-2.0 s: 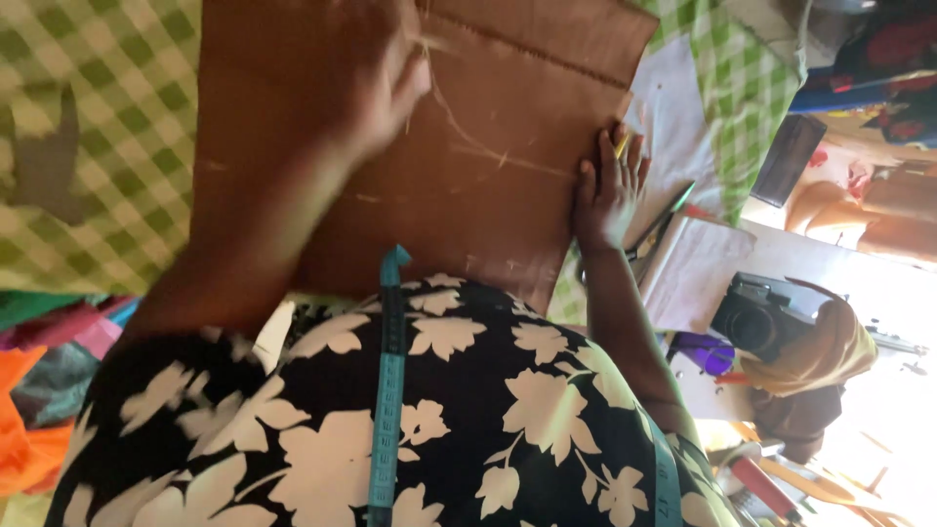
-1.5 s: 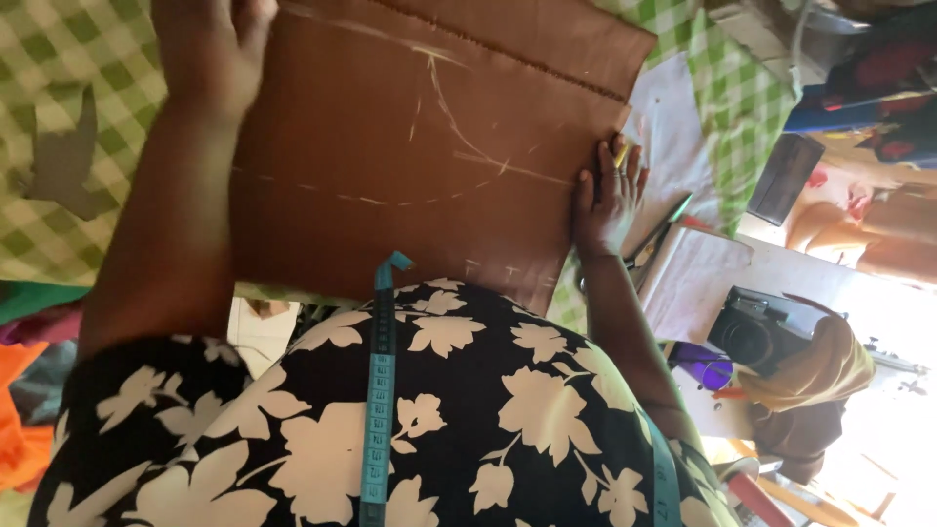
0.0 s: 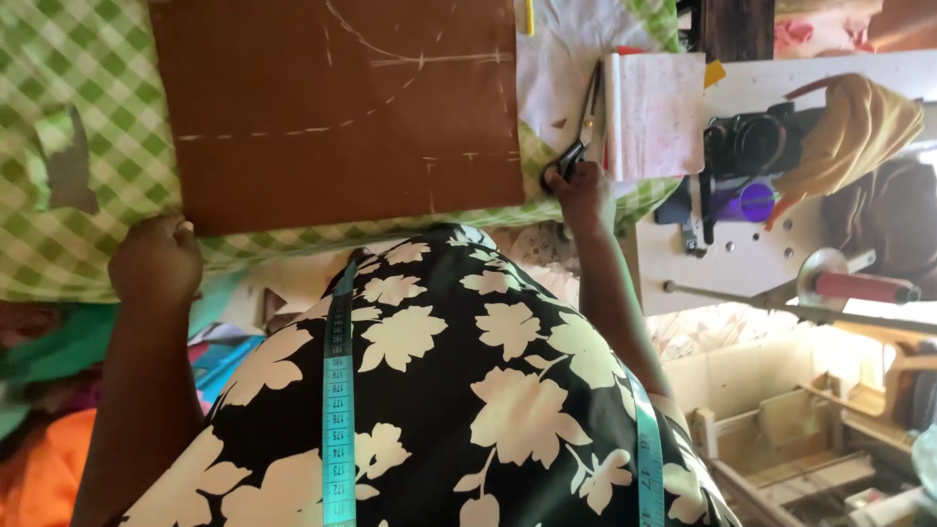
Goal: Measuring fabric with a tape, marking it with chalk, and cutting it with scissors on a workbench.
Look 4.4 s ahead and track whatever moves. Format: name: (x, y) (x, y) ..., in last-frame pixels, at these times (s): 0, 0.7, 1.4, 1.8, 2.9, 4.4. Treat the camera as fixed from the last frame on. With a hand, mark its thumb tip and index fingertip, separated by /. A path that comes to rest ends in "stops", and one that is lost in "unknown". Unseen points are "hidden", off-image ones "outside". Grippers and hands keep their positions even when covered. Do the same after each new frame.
brown fabric piece: (344, 91) (344, 91) (344, 91) (344, 91) (342, 63) (337, 53)
black-handled scissors: (580, 141) (531, 213) (556, 229) (541, 188) (529, 152) (523, 111)
left hand: (184, 227)/(183, 221) (176, 211)/(166, 195) (516, 148)/(498, 69) (512, 159)/(495, 71) (518, 155)/(491, 66) (516, 150)/(486, 69)
right hand: (551, 175)/(574, 169) (527, 243)/(524, 248) (533, 271)/(567, 267) (516, 235)/(548, 227) (504, 195)/(534, 212) (510, 152)/(529, 160)

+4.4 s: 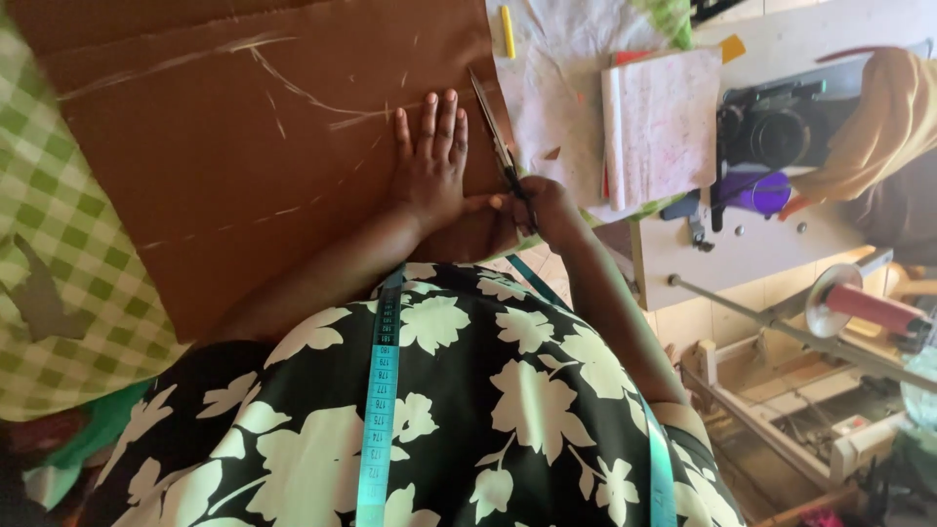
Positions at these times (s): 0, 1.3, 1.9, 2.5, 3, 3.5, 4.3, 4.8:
brown fabric piece: (286, 132) (291, 190) (291, 190) (329, 198) (333, 193) (320, 191) (310, 189) (312, 176)
black-handled scissors: (508, 164) (549, 249) (590, 230) (591, 274) (571, 259) (559, 247) (571, 135) (545, 83)
left hand: (504, 197)/(461, 106) (220, 314)/(161, 298) (264, 301)/(220, 285) (520, 244)/(507, 241) (513, 227)/(517, 223) (510, 225)/(508, 218) (491, 159)/(477, 126) (506, 172)/(490, 120)
right hand: (498, 198)/(519, 208) (536, 284)/(547, 297) (579, 253)/(591, 258) (577, 309)/(592, 299) (567, 292)/(589, 277) (558, 279)/(580, 270) (590, 185)/(612, 157) (574, 125)/(577, 86)

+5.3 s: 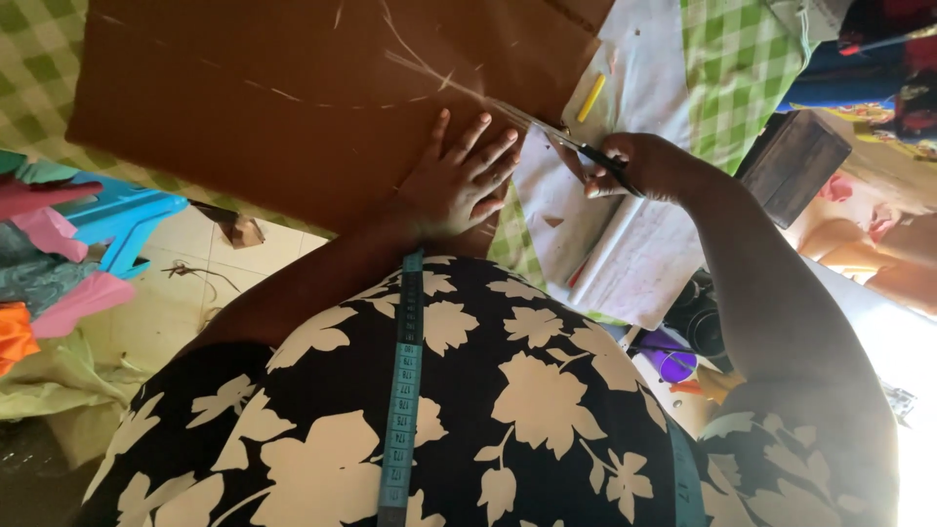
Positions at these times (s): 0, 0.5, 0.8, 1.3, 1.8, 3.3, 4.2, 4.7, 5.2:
black-handled scissors: (568, 142) (549, 128) (538, 123) (558, 76) (510, 74) (446, 164) (405, 142) stops
left hand: (498, 202)/(520, 158) (500, 200)/(520, 153) (502, 198)/(521, 152) (507, 201)/(522, 156) (506, 204)/(522, 153) (415, 93)/(429, 66) (421, 125)/(444, 88) stops
right hand: (586, 194)/(598, 174) (561, 185)/(576, 166) (553, 173)/(569, 158) (596, 123)/(598, 77) (557, 99)/(555, 54) (433, 204)/(426, 218) (385, 141)/(366, 175) (377, 136)/(365, 172) (375, 141)/(381, 172)

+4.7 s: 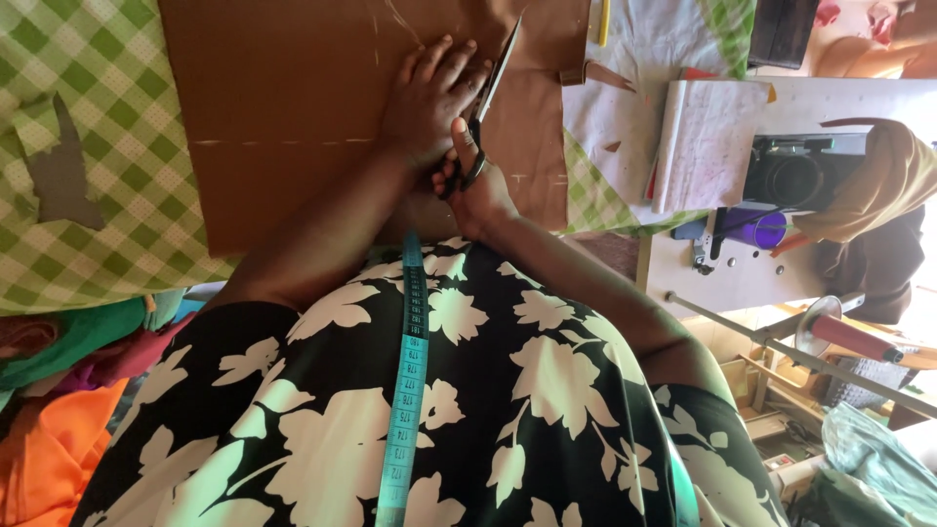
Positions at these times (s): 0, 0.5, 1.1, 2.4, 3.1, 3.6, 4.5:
brown fabric piece: (366, 100) (368, 102) (373, 78) (374, 77) (371, 77) (368, 78) (356, 68)
black-handled scissors: (480, 114) (481, 116) (572, 77) (514, 54) (452, 65) (418, 68) (397, 32)
left hand: (478, 107)/(487, 63) (479, 105)/(488, 64) (475, 107)/(491, 78) (481, 102)/(491, 78) (386, 31)/outside (389, 28)/outside (391, 43)/outside
right hand: (460, 122)/(455, 161) (454, 130)/(464, 158) (594, 130)/(606, 118) (534, 103)/(549, 80) (465, 125)/(485, 121) (406, 109)/(425, 124) (381, 66)/(408, 96)

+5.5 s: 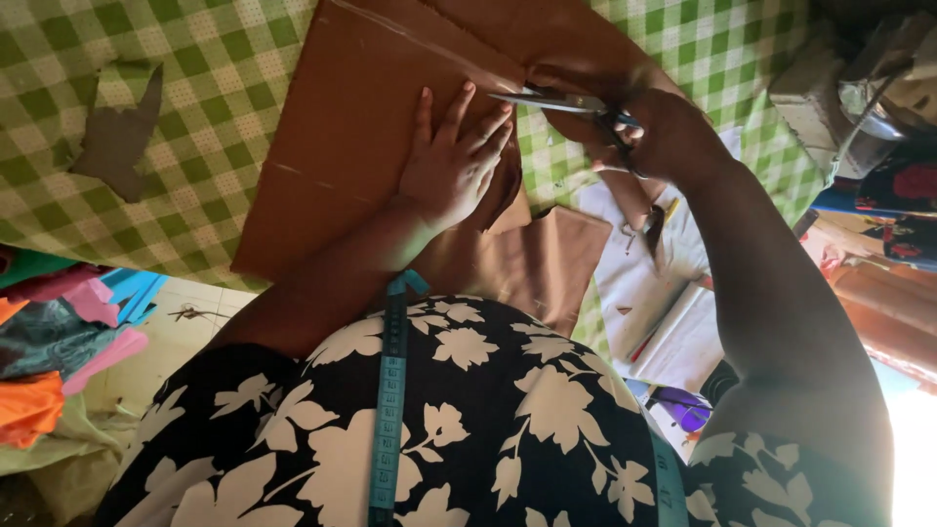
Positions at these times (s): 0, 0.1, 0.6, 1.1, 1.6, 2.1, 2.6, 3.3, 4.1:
black-handled scissors: (583, 107) (569, 103) (556, 108) (521, 88) (497, 73) (496, 73) (474, 59) (432, 45) (420, 44)
left hand: (496, 159)/(512, 123) (497, 158)/(513, 122) (498, 157)/(513, 122) (498, 155)/(513, 122) (500, 156)/(516, 124) (444, 111)/(405, 57) (455, 114)/(376, 31) (466, 111)/(374, 31) (456, 112)/(371, 33)
right hand: (596, 170)/(619, 133) (587, 168)/(612, 125) (566, 157)/(592, 136) (537, 148)/(559, 111) (512, 131)/(535, 103) (508, 120)/(535, 100) (487, 136)/(515, 90) (452, 121)/(492, 80) (441, 101)/(472, 70)

